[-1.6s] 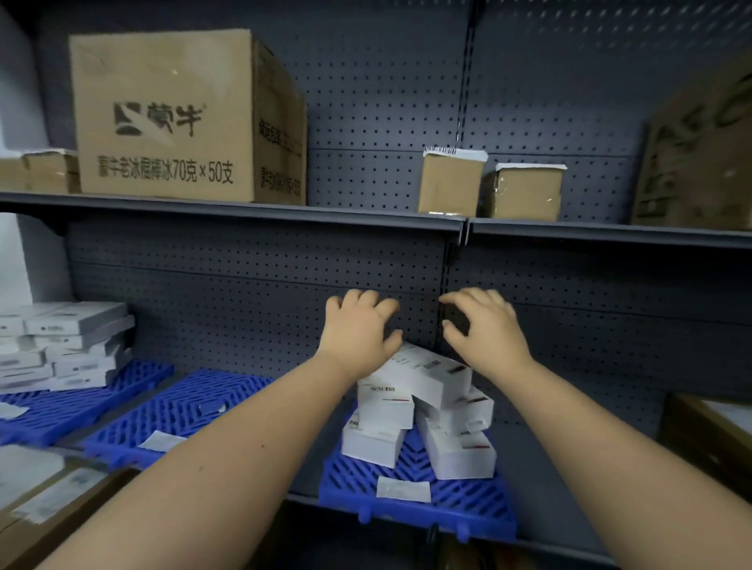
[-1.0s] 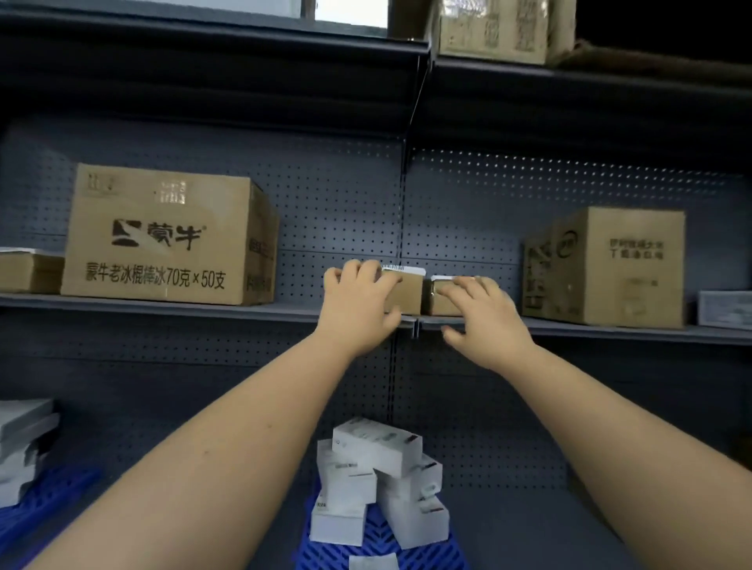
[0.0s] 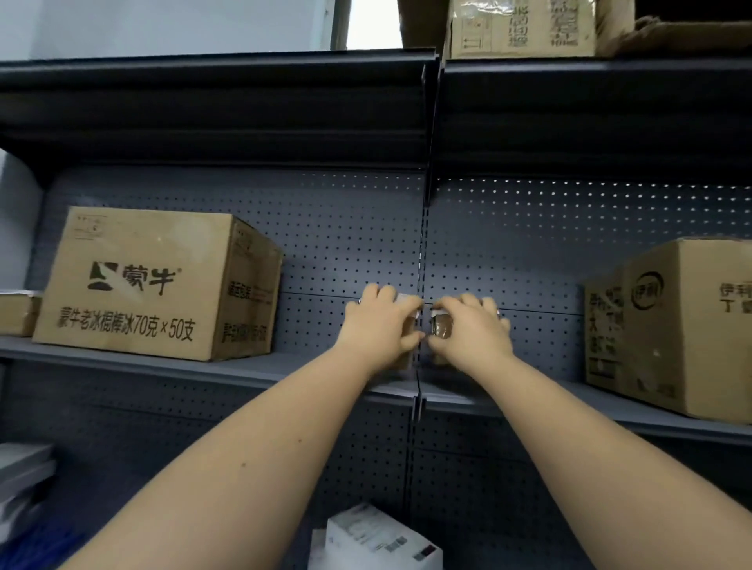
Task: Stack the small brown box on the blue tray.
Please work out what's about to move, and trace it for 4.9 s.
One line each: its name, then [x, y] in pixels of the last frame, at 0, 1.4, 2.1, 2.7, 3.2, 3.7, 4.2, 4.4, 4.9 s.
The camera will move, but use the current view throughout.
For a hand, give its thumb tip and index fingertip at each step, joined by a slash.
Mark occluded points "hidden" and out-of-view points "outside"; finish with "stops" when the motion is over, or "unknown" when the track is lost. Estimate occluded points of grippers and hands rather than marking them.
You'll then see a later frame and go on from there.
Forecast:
small brown box with white label: [399, 329] [31, 561] [106, 530] [95, 550] stops
small brown box with white label: [447, 329] [140, 554] [175, 538] [189, 553] stops
small brown box with white label: [16, 314] [16, 314] [16, 314] [16, 314] [16, 314] [27, 312] [51, 312] [34, 288] outside
left hand: [422, 328]/[417, 299] outside/[29, 564] [81, 564]/[98, 536] outside outside outside outside/[6, 285] outside outside
right hand: [426, 331]/[434, 300] outside/[76, 562] [104, 558]/[134, 539] outside outside outside/[7, 274] outside/[4, 284] outside outside

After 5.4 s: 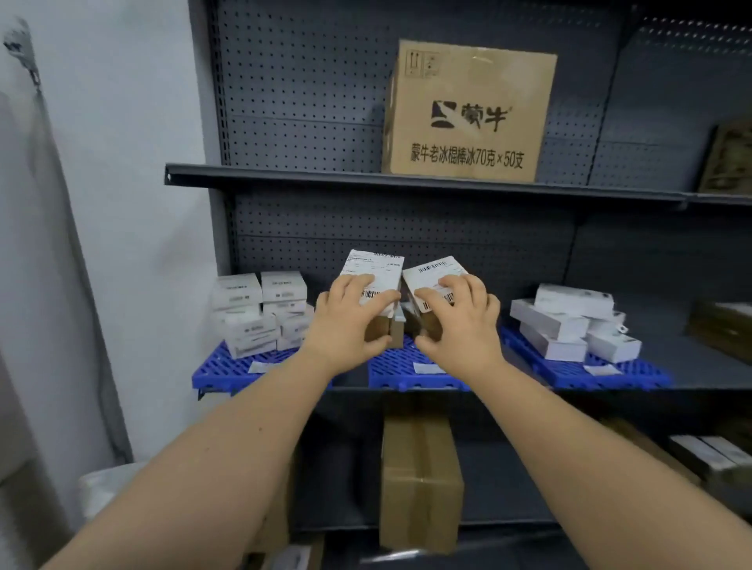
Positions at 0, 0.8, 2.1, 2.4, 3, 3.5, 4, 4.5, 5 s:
small brown box with white label: [371, 291] [389, 279] [397, 291] stops
left hand: [386, 341]/[390, 296] [393, 301]/[398, 277] [585, 357]/[583, 327] [729, 440]/[724, 400] outside outside outside outside outside/[729, 448]
right hand: [421, 336]/[423, 295] [412, 298]/[421, 277] [606, 364]/[611, 338] outside outside outside outside outside outside/[743, 450]

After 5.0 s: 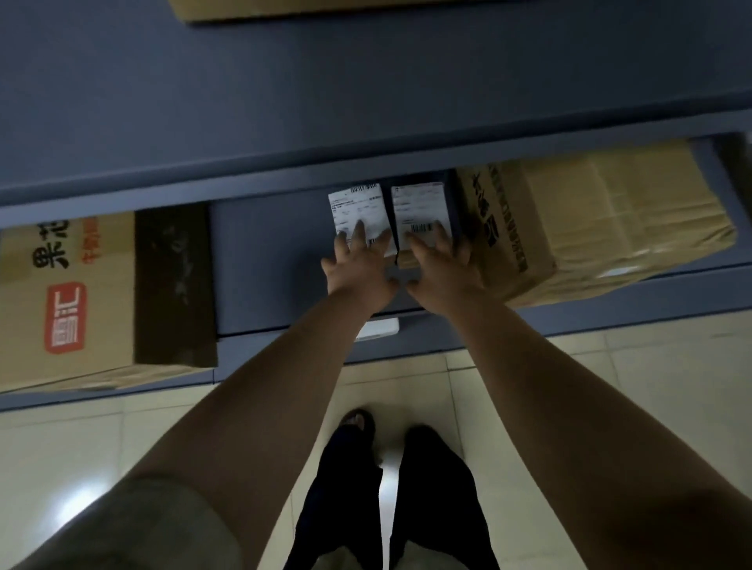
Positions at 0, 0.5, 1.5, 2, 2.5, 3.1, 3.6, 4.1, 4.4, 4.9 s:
small brown box with white label: [361, 220] [350, 252] [337, 277] [217, 402] outside outside hidden hidden hidden hidden
small brown box with white label: [422, 220] [423, 230] [408, 273] [313, 380] outside hidden hidden hidden hidden hidden
left hand: [397, 280]/[385, 226] [389, 307]/[382, 254] [373, 318]/[365, 291] [283, 467]/[258, 432] outside unknown
right hand: [408, 279]/[411, 228] [403, 299]/[403, 253] [382, 315]/[398, 276] [311, 467]/[301, 418] outside unknown

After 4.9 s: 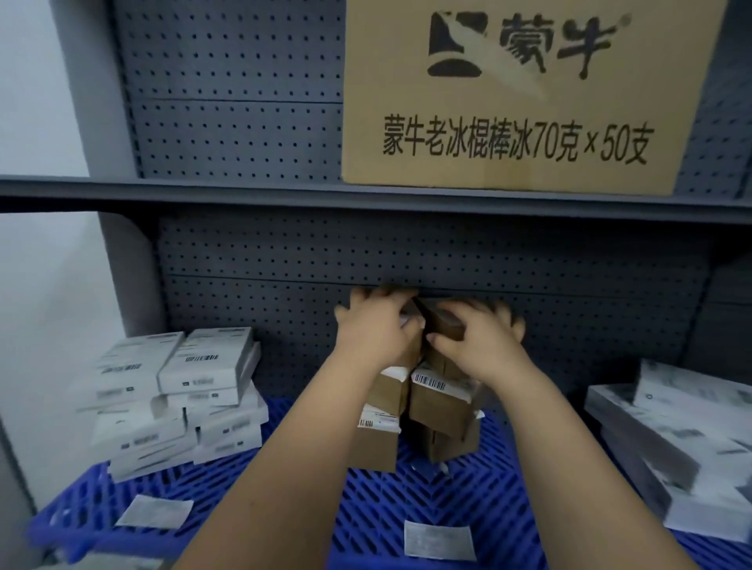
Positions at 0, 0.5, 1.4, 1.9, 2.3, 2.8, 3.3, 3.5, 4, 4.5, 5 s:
small brown box with white label: [399, 320] [374, 326] stops
small brown box with white label: [451, 330] [461, 355] hidden hidden hidden hidden hidden hidden hidden hidden hidden
stack of white boxes with barcodes: [135, 405] [135, 405] [156, 400] [163, 402] [167, 401] [172, 401] [164, 403] [165, 402] [173, 399] [181, 398] [174, 398]
left hand: [416, 313]/[414, 285] [285, 378]/[280, 337] [33, 384]/[58, 389] [7, 395]/[69, 388] [23, 396]/[80, 383] [33, 421]/[88, 393] [16, 433]/[74, 409] [10, 441]/[71, 417] [40, 446]/[82, 423] [51, 447]/[91, 426] [43, 440]/[87, 418]
right hand: [430, 328]/[437, 297] [310, 399]/[308, 342] [157, 398]/[148, 376] [171, 377]/[148, 381] [166, 383]/[154, 379] [189, 384]/[169, 386] [193, 381]/[166, 385] [198, 384]/[171, 390] [203, 392]/[175, 400] [213, 397]/[186, 402] [193, 398]/[168, 397]

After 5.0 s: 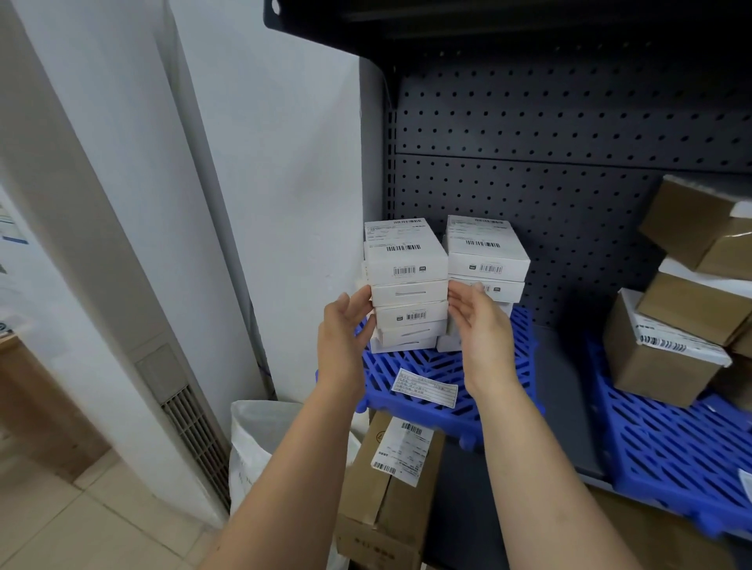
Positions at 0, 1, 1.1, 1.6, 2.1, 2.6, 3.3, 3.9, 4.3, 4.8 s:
left hand: [338, 303]/[360, 291] [342, 330]/[372, 315] [342, 328]/[370, 315] [346, 332]/[374, 319] [349, 335]/[373, 319] [348, 339]/[366, 320] [361, 314]/[382, 310] [362, 328]/[388, 311] [346, 332]/[370, 318] [331, 328]/[346, 319]
right hand: [474, 285]/[446, 280] [494, 312]/[454, 317] [498, 312]/[455, 318] [488, 321]/[453, 322] [478, 310]/[447, 309] [476, 310]/[439, 313] [471, 313]/[439, 313] [469, 306]/[439, 306] [468, 306]/[436, 308] [469, 294]/[425, 310]

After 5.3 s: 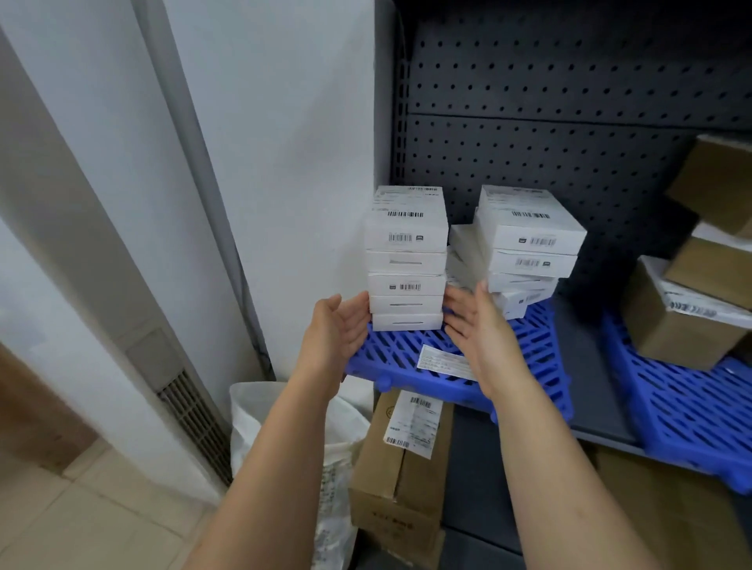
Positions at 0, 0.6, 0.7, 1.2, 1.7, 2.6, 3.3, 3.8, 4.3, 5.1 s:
left hand: [339, 301]/[373, 299] [332, 294]/[367, 297] [337, 291]/[370, 295] [341, 286]/[377, 292] [338, 275]/[368, 273] [334, 257]/[370, 252] [335, 235]/[360, 231] [334, 256]/[360, 251] [341, 271]/[373, 265] [341, 285]/[374, 281]
right hand: [478, 280]/[440, 284] [469, 294]/[432, 300] [469, 294]/[436, 299] [472, 293]/[443, 294] [469, 285]/[450, 280] [465, 263]/[440, 257] [454, 242]/[432, 235] [453, 262]/[426, 265] [447, 280]/[420, 279] [454, 294]/[435, 291]

